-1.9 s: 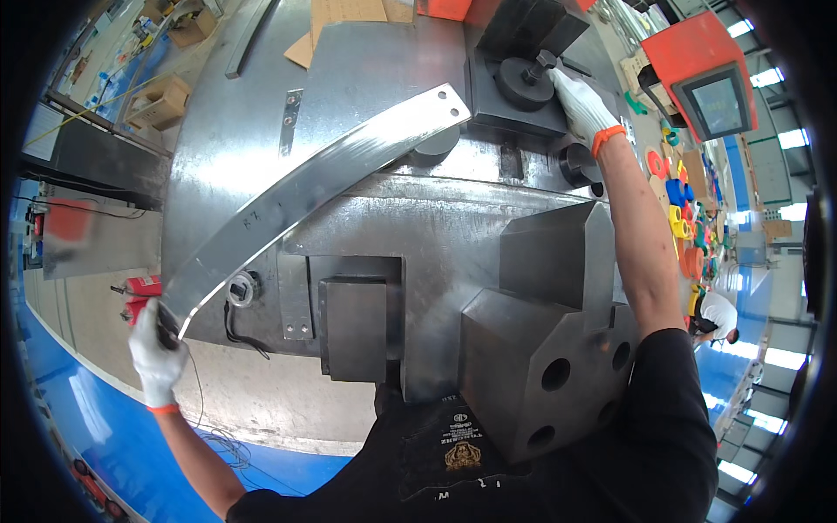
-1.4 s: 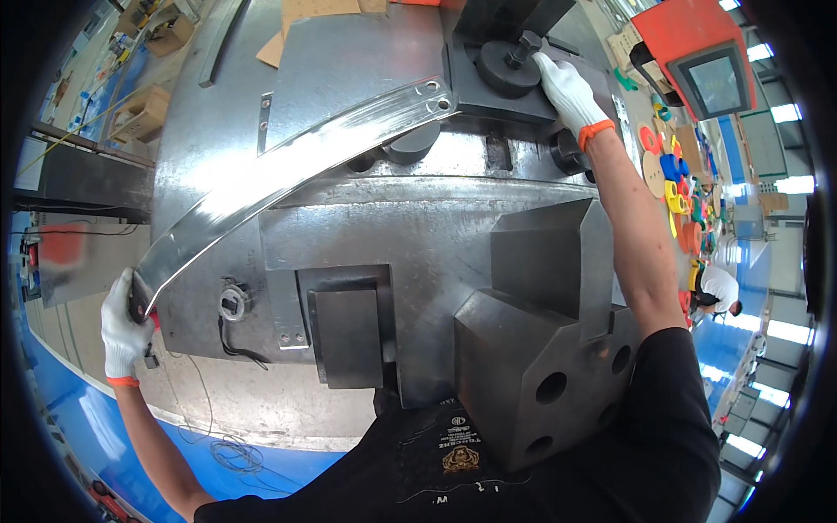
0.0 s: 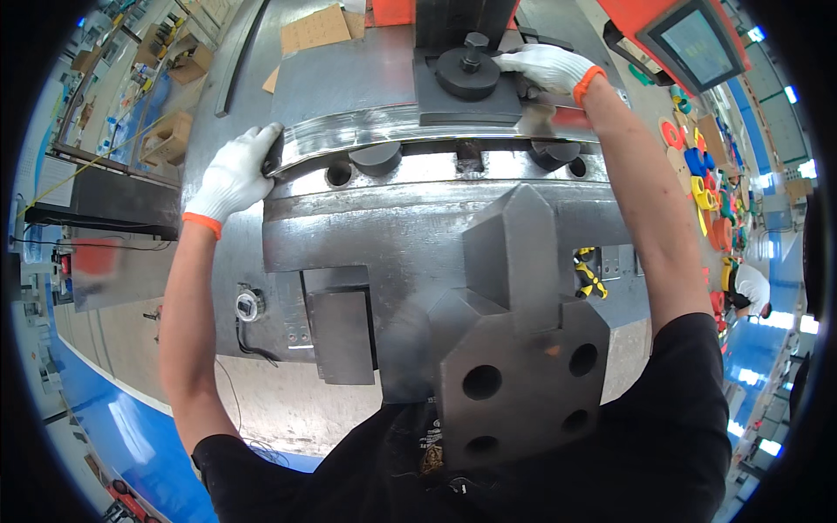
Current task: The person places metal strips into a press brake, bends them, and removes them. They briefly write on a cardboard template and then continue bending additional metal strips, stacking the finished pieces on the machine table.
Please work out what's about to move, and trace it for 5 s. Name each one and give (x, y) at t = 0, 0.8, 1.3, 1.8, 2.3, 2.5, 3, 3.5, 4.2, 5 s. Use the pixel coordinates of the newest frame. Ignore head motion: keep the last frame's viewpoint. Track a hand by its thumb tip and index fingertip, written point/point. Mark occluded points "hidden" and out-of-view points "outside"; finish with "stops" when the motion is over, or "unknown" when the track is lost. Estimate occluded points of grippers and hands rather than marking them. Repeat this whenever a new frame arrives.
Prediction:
long shiny metal strip with end holes: (445, 128) (465, 132) (468, 132) (463, 133) (468, 129) (453, 132) (465, 129) (467, 133) (477, 128) (464, 126)
left hand: (262, 163)/(277, 125) (290, 159)/(305, 122) (298, 160)/(312, 116) (439, 128)/(392, 122) (285, 175)/(304, 119) (282, 148)/(294, 109) (307, 153)/(316, 119) (310, 162)/(322, 113) (345, 127)/(341, 100) (301, 155)/(315, 112)
right hand: (493, 67)/(500, 74) (539, 174)/(549, 102) (518, 121)/(529, 87) (486, 132)/(521, 114) (559, 175)/(564, 105) (503, 136)/(510, 100) (509, 125)/(519, 97) (504, 124)/(515, 99) (563, 99)/(549, 86) (509, 118)/(513, 91)

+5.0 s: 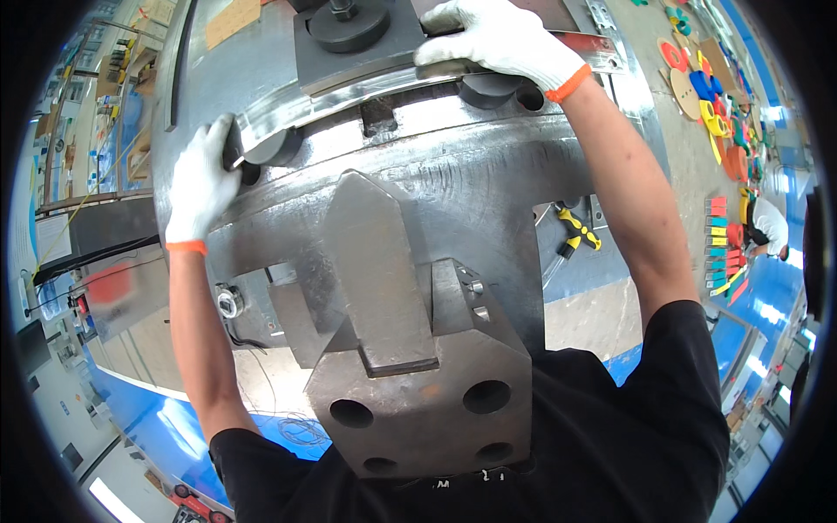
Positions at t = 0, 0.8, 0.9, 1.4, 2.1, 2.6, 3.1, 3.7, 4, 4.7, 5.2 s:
left hand: (226, 165)/(227, 119) (235, 171)/(245, 105) (235, 168)/(247, 103) (236, 169)/(247, 104) (236, 173)/(251, 103) (239, 171)/(254, 102) (243, 172)/(257, 100) (237, 173)/(259, 99) (241, 174)/(258, 101) (328, 101)/(288, 87) (305, 93)/(281, 84)
right hand: (421, 62)/(432, 27) (434, 98)/(433, 30) (430, 100)/(434, 32) (429, 98)/(435, 38) (415, 74)/(436, 52) (419, 79)/(431, 44) (429, 99)/(440, 55) (430, 101)/(434, 48) (426, 99)/(437, 55) (418, 80)/(439, 46) (439, 76)/(453, 24)

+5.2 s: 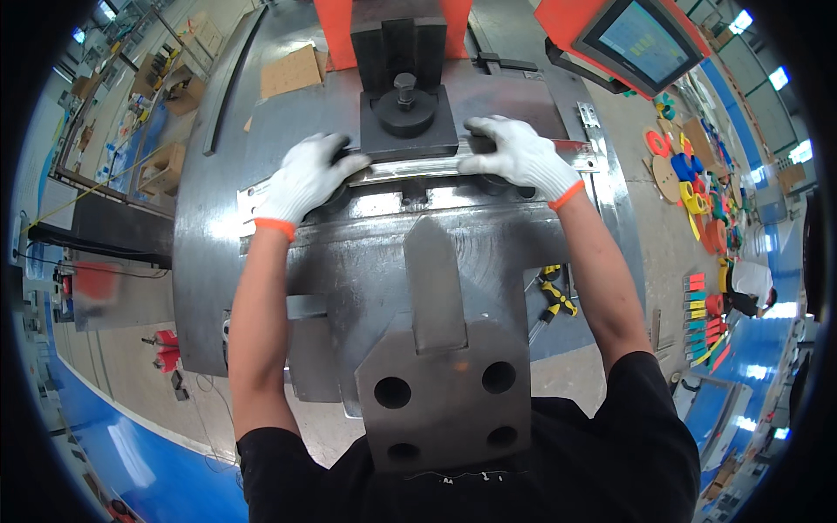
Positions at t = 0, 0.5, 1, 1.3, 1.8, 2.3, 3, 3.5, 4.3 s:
left hand: (362, 156)/(340, 143) (290, 164)/(274, 178) (291, 164)/(278, 174) (291, 163)/(277, 174) (291, 163)/(277, 176) (289, 164)/(275, 175) (289, 162)/(273, 178) (288, 163)/(273, 177) (289, 163)/(278, 171)
right hand: (465, 165)/(478, 123) (529, 142)/(532, 136) (532, 140)/(533, 135) stops

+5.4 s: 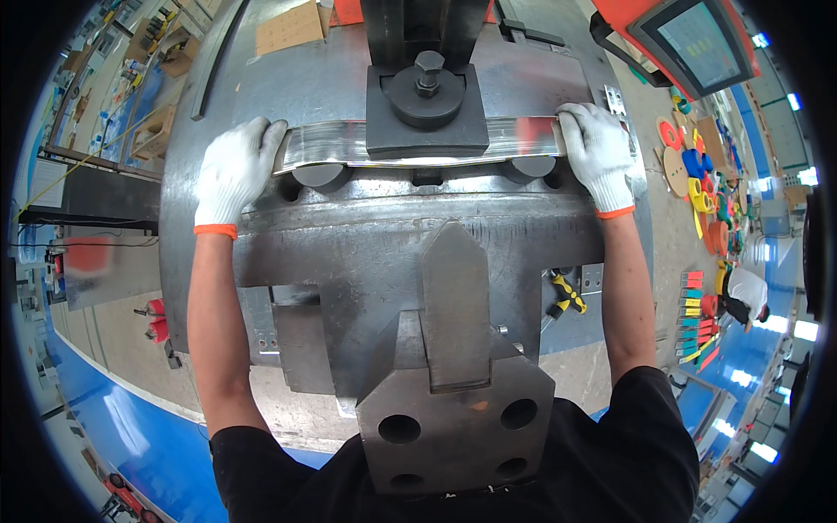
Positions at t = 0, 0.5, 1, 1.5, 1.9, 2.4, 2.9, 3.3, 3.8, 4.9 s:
long shiny metal strip with end holes: (429, 161) (429, 164) (428, 164) (426, 163) (426, 163) (426, 163) (427, 162) (417, 162) (425, 164) (436, 118)
left hand: (280, 126)/(265, 137) (281, 124)/(264, 138) (277, 130)/(267, 135) (277, 130)/(267, 136) (278, 130)/(266, 136) (280, 130)/(264, 140) (278, 130)/(262, 142) (273, 132)/(257, 146) (281, 128)/(262, 143) (139, 363)/(129, 360)
right hand: (564, 116)/(564, 112) (565, 115)/(563, 112) (563, 116)/(562, 113) (563, 116)/(562, 112) (562, 115)/(560, 112) (561, 116)/(560, 113) (560, 117)/(560, 115) (555, 117)/(559, 116) (562, 115)/(560, 111) (666, 244)/(666, 226)

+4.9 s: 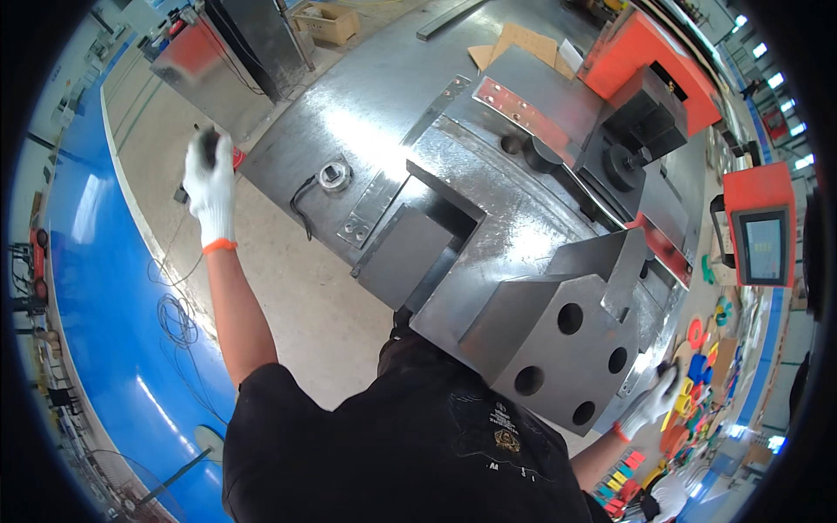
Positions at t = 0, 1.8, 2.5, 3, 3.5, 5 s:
white marker pen: hidden hidden hidden hidden (554, 332) (398, 261)
right hand: (674, 369)/(680, 358) (528, 431)/(528, 425) (566, 403)/(564, 396) (532, 364)/(544, 356) (549, 343)/(552, 341) (398, 278)/(410, 273)

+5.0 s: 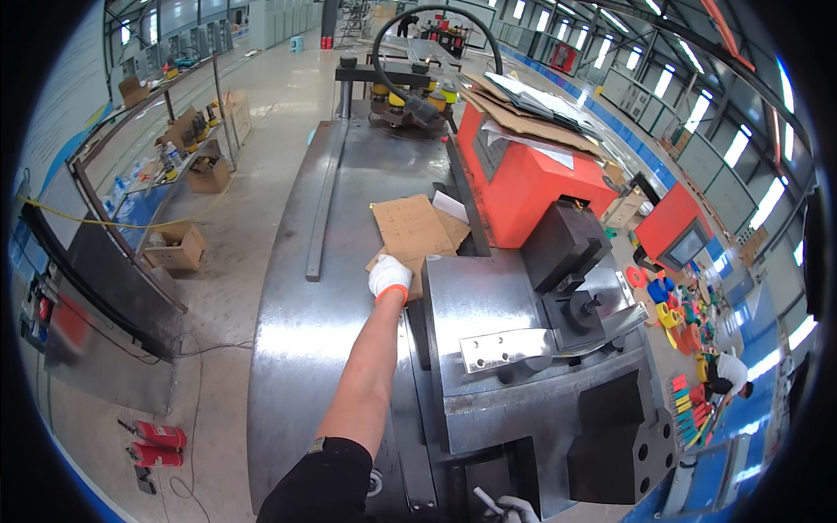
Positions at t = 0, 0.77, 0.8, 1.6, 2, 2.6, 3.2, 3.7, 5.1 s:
cardboard template with handwritten diagrams: (413, 235) (255, 394) (254, 412) (295, 394) stops
white marker pen: (489, 501) outside outside outside (429, 495) (358, 420) (354, 418) (349, 417) (367, 414)
left hand: (405, 269)/(386, 264) (302, 411)/(297, 402) (302, 427)/(298, 417) outside (292, 488)/(285, 480) (314, 446)/(305, 437) stops
right hand: (506, 510)/(501, 498) outside/(496, 516) outside/(492, 518) outside (416, 489)/(408, 471) (352, 406)/(352, 406) (338, 411)/(341, 407) (334, 411)/(336, 406) (354, 403)/(355, 402)

